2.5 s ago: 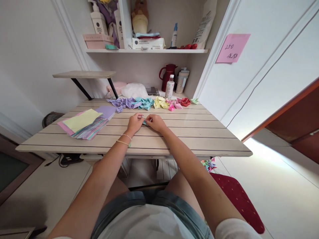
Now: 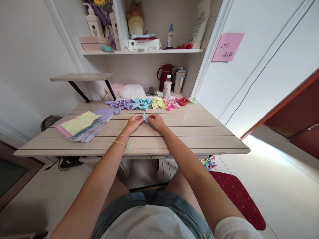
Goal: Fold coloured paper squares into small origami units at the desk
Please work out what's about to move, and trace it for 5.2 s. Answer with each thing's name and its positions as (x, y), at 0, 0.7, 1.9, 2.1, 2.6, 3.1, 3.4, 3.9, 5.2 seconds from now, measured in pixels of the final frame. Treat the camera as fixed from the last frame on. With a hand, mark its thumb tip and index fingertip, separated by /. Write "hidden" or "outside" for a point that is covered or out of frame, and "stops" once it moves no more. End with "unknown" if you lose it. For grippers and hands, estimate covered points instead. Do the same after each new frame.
pale yellow paper square: (81, 122) (81, 122) (81, 122) (78, 125) (82, 124) (115, 116) (152, 118) (148, 112) (151, 110)
left hand: (146, 119)/(144, 116) (144, 118)/(140, 117) (138, 116)/(139, 115) (140, 118)/(140, 117) (140, 120)/(140, 118) (139, 117)/(140, 118) (144, 120)/(139, 111) (137, 112)/(136, 116) (141, 114)/(138, 116)
right hand: (147, 119)/(147, 119) (144, 119)/(145, 119) (107, 120)/(103, 116) (96, 125)/(95, 126) (95, 125)/(97, 126) (130, 111)/(124, 111) (155, 116)/(154, 116) (153, 118)/(154, 118) (153, 115)/(155, 118)

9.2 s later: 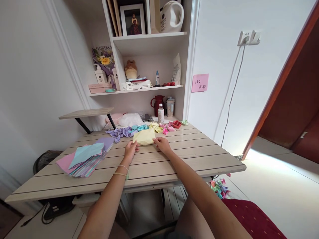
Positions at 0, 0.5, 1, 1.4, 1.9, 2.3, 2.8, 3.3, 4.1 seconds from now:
left hand: (138, 141)/(137, 144) (138, 141)/(137, 144) (144, 145)/(142, 148) (141, 143)/(140, 146) (140, 141)/(137, 140) (143, 143)/(142, 142) (144, 145)/(142, 143) (145, 146)/(143, 146) (144, 144)/(144, 144)
right hand: (154, 139)/(154, 145) (152, 142)/(153, 147) (151, 145)/(152, 147) (154, 141)/(154, 145) (155, 140)/(154, 139) (150, 144)/(153, 140) (148, 149)/(148, 140) (149, 142)/(152, 144) (149, 145)/(151, 147)

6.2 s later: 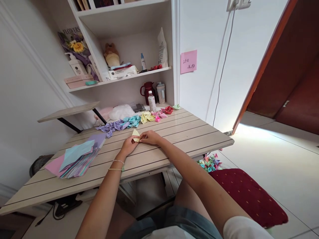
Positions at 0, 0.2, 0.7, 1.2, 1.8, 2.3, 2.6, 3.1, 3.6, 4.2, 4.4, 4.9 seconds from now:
pale yellow paper square: (136, 135) (136, 136) (136, 136) (137, 135) (136, 132) (131, 131) (137, 133) (138, 134) (143, 138) (143, 139) (140, 137) (140, 136)
left hand: (139, 143)/(140, 139) (139, 143)/(140, 139) (140, 143)/(141, 139) (141, 142)/(141, 139) (137, 136)/(138, 137) (135, 136)/(132, 136) (136, 136)/(132, 136) (136, 136)/(132, 132) (139, 139)/(138, 135) (139, 140)/(138, 136) (137, 138)/(135, 134) (137, 139)/(137, 139)
right hand: (140, 143)/(139, 140) (141, 143)/(139, 140) (141, 143)/(140, 140) (141, 142)/(140, 140) (141, 135)/(142, 136) (141, 134)/(142, 134) (142, 133)/(142, 130) (141, 136)/(143, 133) (140, 133)/(142, 136) (142, 133)/(142, 137) (141, 135)/(144, 136) (141, 134)/(141, 136)

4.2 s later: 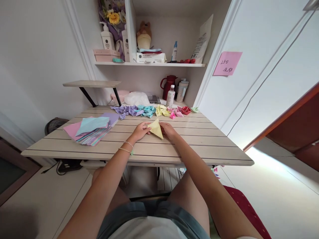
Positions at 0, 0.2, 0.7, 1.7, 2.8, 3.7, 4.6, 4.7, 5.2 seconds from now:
right hand: (157, 123)/(156, 127) (157, 125)/(158, 126) (156, 124)/(155, 126) (156, 132)/(154, 131) (154, 134)/(154, 135) (156, 129)/(153, 127) (153, 130)/(153, 128) (153, 130)/(153, 127) (153, 131)/(156, 132)

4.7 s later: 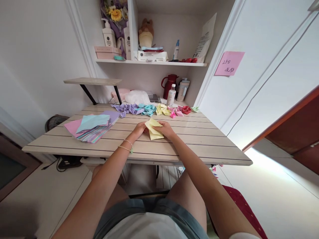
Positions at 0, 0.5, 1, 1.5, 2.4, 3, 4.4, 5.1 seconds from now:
left hand: (150, 123)/(151, 127) (152, 125)/(153, 128) (153, 126)/(153, 126) (152, 124)/(152, 125) (155, 130)/(154, 130) (155, 130)/(155, 129) (152, 124)/(152, 125) (153, 128)/(150, 124)
right hand: (153, 129)/(153, 126) (153, 129)/(156, 130) (153, 129)/(153, 127) (153, 126)/(153, 127) (156, 132)/(154, 133) (155, 131)/(153, 130) unknown

